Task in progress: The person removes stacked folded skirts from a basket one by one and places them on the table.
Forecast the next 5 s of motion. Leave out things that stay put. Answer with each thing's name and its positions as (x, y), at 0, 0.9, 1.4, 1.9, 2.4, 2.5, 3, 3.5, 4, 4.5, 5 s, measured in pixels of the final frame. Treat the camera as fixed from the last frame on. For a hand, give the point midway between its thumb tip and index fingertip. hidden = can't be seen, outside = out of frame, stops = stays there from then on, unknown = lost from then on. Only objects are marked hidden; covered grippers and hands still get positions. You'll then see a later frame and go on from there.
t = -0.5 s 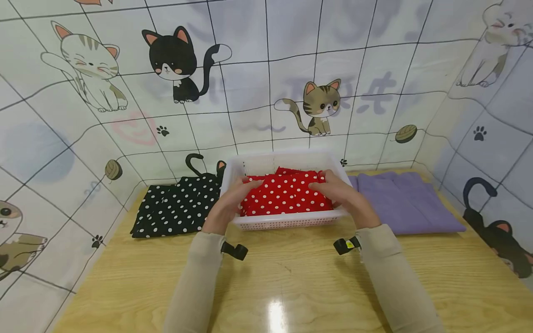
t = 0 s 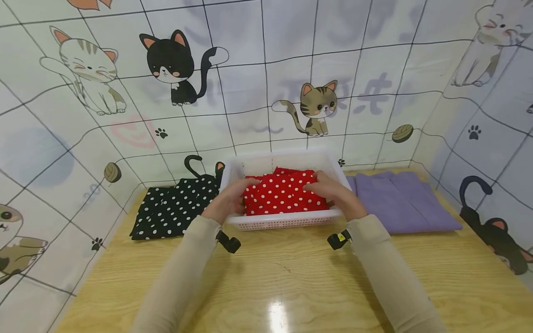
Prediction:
red skirt with white polka dots: (286, 192) (284, 193) (282, 191) (282, 180) (283, 178) (284, 179) (290, 190) (291, 213) (294, 231) (297, 245) (301, 264)
left hand: (260, 184) (264, 185) (259, 181) (255, 169) (252, 170) (252, 172) (252, 185) (251, 204) (254, 222) (256, 229) (259, 248)
right hand: (312, 184) (310, 182) (311, 175) (316, 163) (322, 161) (323, 162) (331, 174) (333, 197) (337, 212) (343, 225) (345, 247)

